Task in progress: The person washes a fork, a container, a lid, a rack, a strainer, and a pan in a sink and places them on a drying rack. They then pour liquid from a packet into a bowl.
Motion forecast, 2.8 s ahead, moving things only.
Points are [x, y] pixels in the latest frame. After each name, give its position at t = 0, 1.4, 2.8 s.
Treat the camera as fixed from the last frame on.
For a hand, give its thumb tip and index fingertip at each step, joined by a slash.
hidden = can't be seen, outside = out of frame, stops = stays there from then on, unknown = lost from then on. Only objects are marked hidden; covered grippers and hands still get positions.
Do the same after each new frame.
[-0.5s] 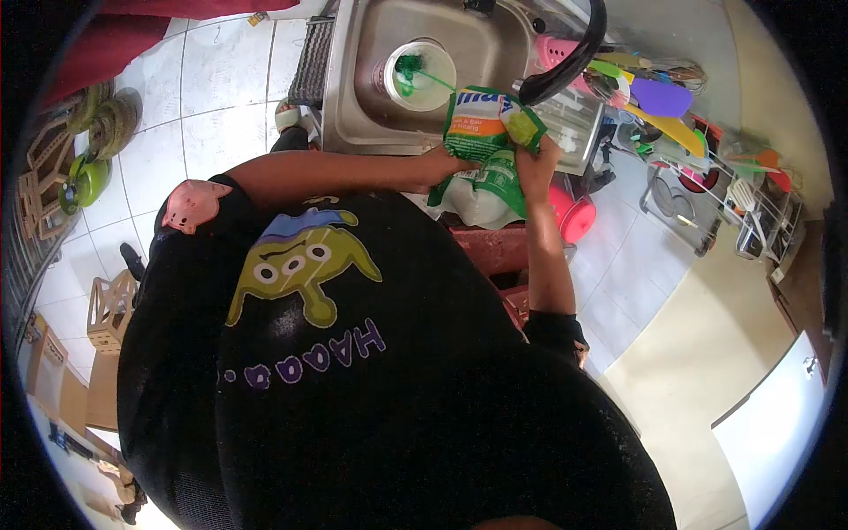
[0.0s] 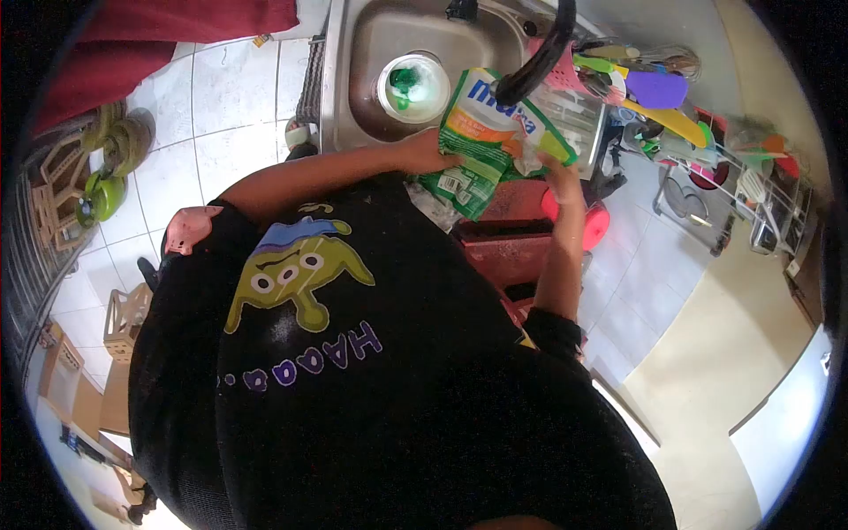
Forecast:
green dish soap packet: [490, 139] [603, 168] hidden
white bowl with green sponge: [413, 89] [405, 91] [99, 248]
left hand: [462, 163]/[471, 144] [384, 87]/[387, 72] [91, 291]/[77, 271]
right hand: [534, 155]/[537, 137] [611, 182]/[622, 168] [89, 187]/[84, 184]

